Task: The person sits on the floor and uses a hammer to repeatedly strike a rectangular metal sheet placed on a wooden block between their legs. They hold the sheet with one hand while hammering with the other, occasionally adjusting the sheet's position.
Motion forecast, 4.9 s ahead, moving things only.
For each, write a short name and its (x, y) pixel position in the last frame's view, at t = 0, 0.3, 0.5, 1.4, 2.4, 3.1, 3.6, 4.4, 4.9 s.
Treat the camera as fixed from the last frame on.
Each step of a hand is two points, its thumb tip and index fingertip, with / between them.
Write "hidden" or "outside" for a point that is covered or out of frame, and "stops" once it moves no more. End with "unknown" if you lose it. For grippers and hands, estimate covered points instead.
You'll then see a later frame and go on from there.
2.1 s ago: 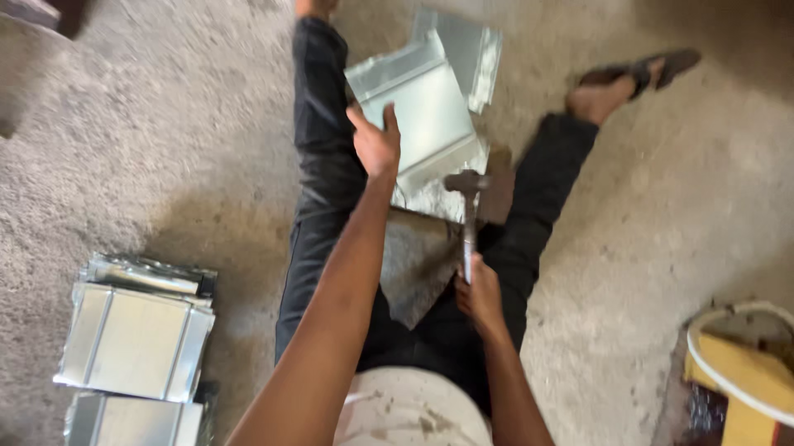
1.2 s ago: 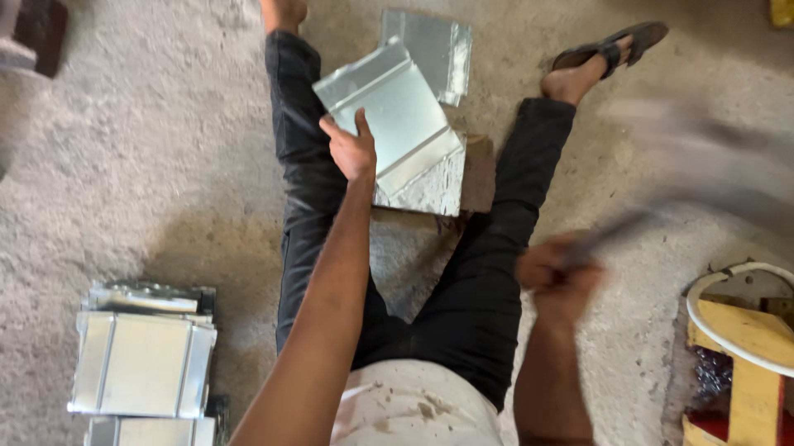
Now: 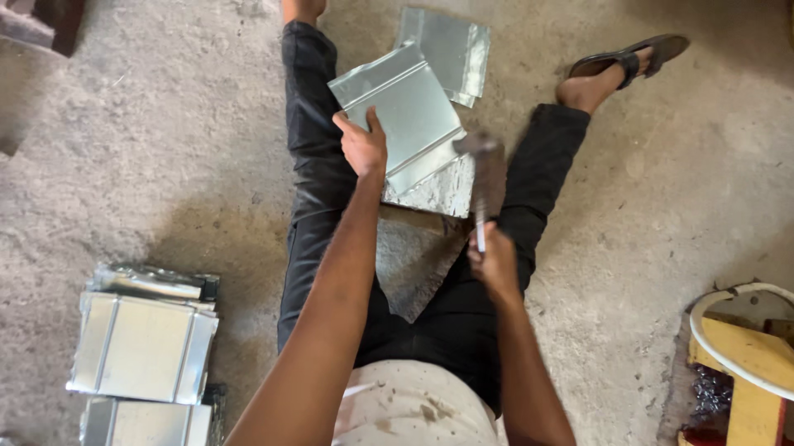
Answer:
ball-peen hammer: (480, 196) (736, 321) (578, 253) (492, 192) (743, 324) (702, 320) (649, 201) (673, 296) (490, 213)
right hand: (490, 223)/(474, 243) (721, 338)/(664, 274) (535, 231)/(509, 223) (517, 223)/(483, 235) (741, 339)/(675, 290) (702, 341)/(643, 297) (614, 265)/(573, 263) (662, 321)/(615, 283) (500, 260)/(479, 271)

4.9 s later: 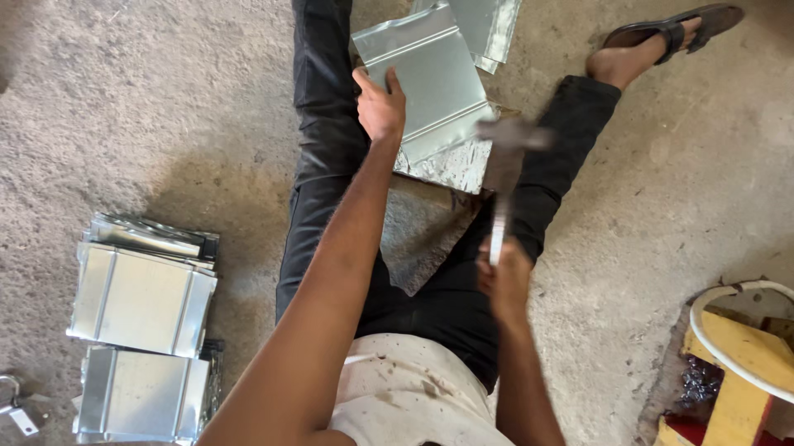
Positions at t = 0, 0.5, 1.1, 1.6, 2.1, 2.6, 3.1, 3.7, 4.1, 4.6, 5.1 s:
ribbed metal sheet: (423, 83) (420, 81) (425, 84) (421, 88) (421, 89) (416, 87) (416, 88) (414, 92) (409, 91) (393, 147) (406, 131)
ball-peen hammer: (504, 196) (447, 201) (460, 185) (493, 181) (541, 177) (531, 183) (514, 180) (524, 160) (510, 176) (510, 191) (510, 187)
left hand: (392, 69)/(367, 71) (387, 67)/(361, 67) (391, 67)/(366, 68) (391, 73)/(364, 73) (387, 77)/(363, 80) (382, 75)/(357, 75) (381, 74)/(355, 74) (379, 76)/(354, 77) (374, 79)/(351, 82) (412, 98)/(414, 78) (361, 127)/(330, 109)
right hand: (509, 246)/(485, 254) (460, 235)/(458, 243) (471, 229)/(466, 243) (497, 226)/(483, 243) (523, 231)/(505, 242) (513, 219)/(495, 230) (507, 207)/(495, 215) (520, 202)/(502, 219) (507, 209)/(490, 228) (508, 213)/(490, 231) (504, 211)/(488, 218)

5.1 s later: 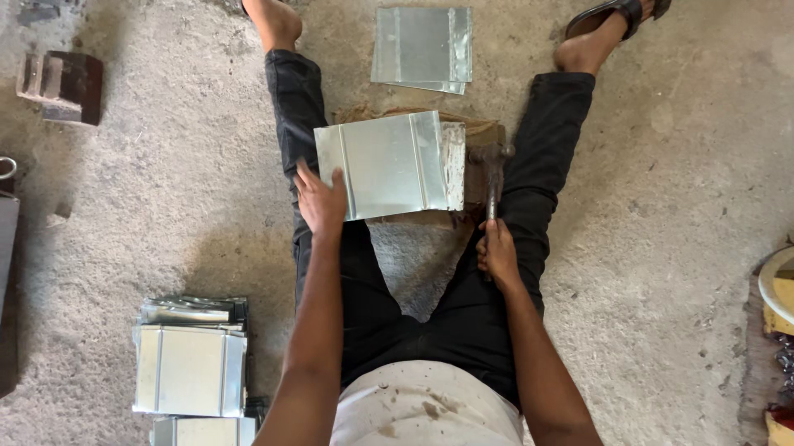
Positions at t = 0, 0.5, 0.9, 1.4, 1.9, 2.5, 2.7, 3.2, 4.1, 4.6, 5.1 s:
ribbed metal sheet: (381, 166) (366, 147) (366, 145) (373, 133) (370, 133) (368, 139) (373, 140) (370, 142) (377, 152) (377, 155) (377, 163)
ball-peen hammer: (493, 195) (468, 213) (456, 218) (623, 245) (474, 200) (466, 202) (611, 164) (463, 194) (639, 167) (491, 176) (497, 188)
left hand: (338, 173)/(309, 164) (305, 142)/(300, 143) (334, 141)/(301, 147) (349, 128)/(309, 128) (347, 131)/(307, 128) (339, 126)/(303, 130) (342, 131)/(308, 135) (340, 132)/(304, 135) (346, 144)/(314, 149) (342, 151)/(311, 154) (352, 166)/(308, 145)
right hand: (492, 219)/(481, 229) (462, 251)/(462, 262) (456, 245)/(458, 264) (558, 296)/(515, 258) (486, 238)/(480, 258) (473, 236)/(469, 255) (563, 220)/(539, 241) (473, 224)/(468, 238) (604, 229)/(560, 225) (504, 211)/(492, 232) (483, 217)/(488, 221)

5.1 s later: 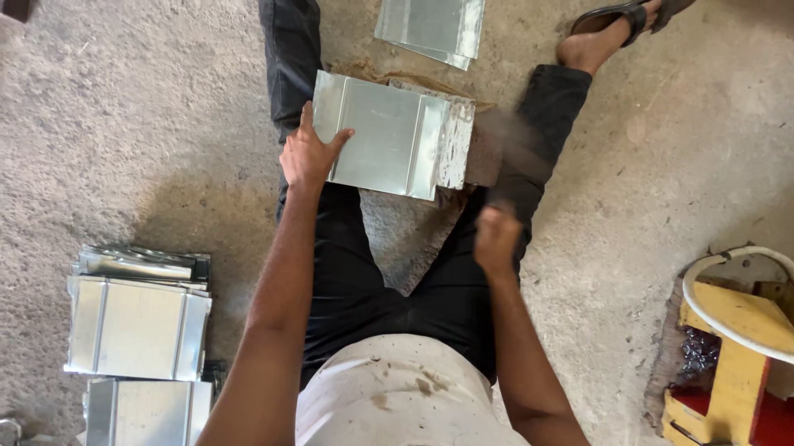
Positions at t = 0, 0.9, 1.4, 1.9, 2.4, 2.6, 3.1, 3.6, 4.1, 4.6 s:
ribbed metal sheet: (378, 135) (373, 145) (373, 151) (375, 146) (372, 150) (374, 149) (369, 146) (368, 138) (369, 127) (368, 131)
ball-peen hammer: (506, 180) (531, 157) (532, 161) (532, 157) (457, 163) (520, 139) (477, 156) (462, 158) (508, 167) (485, 147)
left hand: (353, 134)/(303, 103) (346, 145)/(302, 114) (346, 147)/(301, 116) (347, 144)/(304, 114) (346, 147)/(304, 119) (347, 146)/(302, 120) (343, 140)/(295, 114) (341, 136)/(291, 110) (342, 128)/(293, 108) (346, 139)/(293, 116)
right hand: (490, 206)/(491, 211) (520, 207)/(498, 220) (516, 207)/(496, 220) (510, 195)/(489, 206) (466, 190)/(463, 203) (514, 192)/(494, 210) (479, 194)/(467, 214) (465, 193)/(455, 212) (491, 203)/(475, 214) (479, 193)/(470, 203)

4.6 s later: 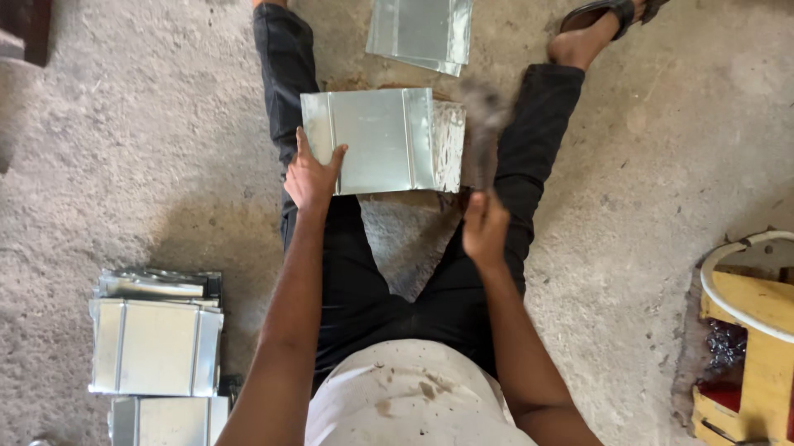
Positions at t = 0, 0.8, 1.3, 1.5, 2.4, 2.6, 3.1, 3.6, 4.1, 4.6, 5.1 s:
ball-peen hammer: (481, 151) (486, 153) (473, 181) (455, 183) (461, 191) (527, 193) (542, 189) (524, 199) (519, 191) (474, 193) (488, 198)
right hand: (477, 197)/(470, 207) (484, 202)/(473, 219) (470, 218)/(465, 229) (469, 213)/(468, 228) (472, 221)/(468, 244) (516, 240)/(496, 253) (528, 244)/(503, 254) (516, 247)/(495, 261) (513, 242)/(493, 258) (480, 231)/(470, 247) (477, 231)/(474, 234)

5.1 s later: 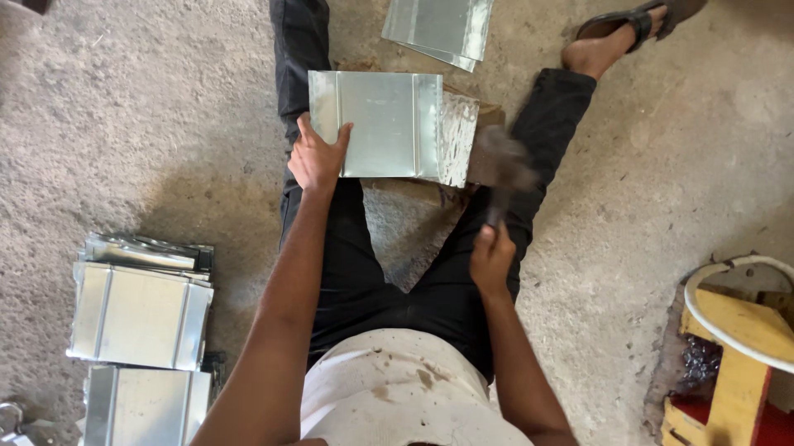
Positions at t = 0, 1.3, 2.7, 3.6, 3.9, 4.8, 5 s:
ribbed metal sheet: (376, 124) (374, 95) (407, 147) (410, 93) (412, 87) stops
ball-peen hammer: (499, 196) (476, 176) (471, 202) (458, 204) (477, 194) (477, 168) (479, 187)
left hand: (351, 130)/(306, 118) (315, 103)/(305, 108) (380, 154)/(346, 133) (392, 93)/(365, 90) (400, 96)/(367, 87) stops
right hand: (486, 228)/(481, 231) (482, 207)/(464, 224) (466, 222)/(465, 217) (455, 208)/(450, 202) (480, 195)/(468, 198) (473, 168)/(474, 183) (469, 188)/(465, 185)

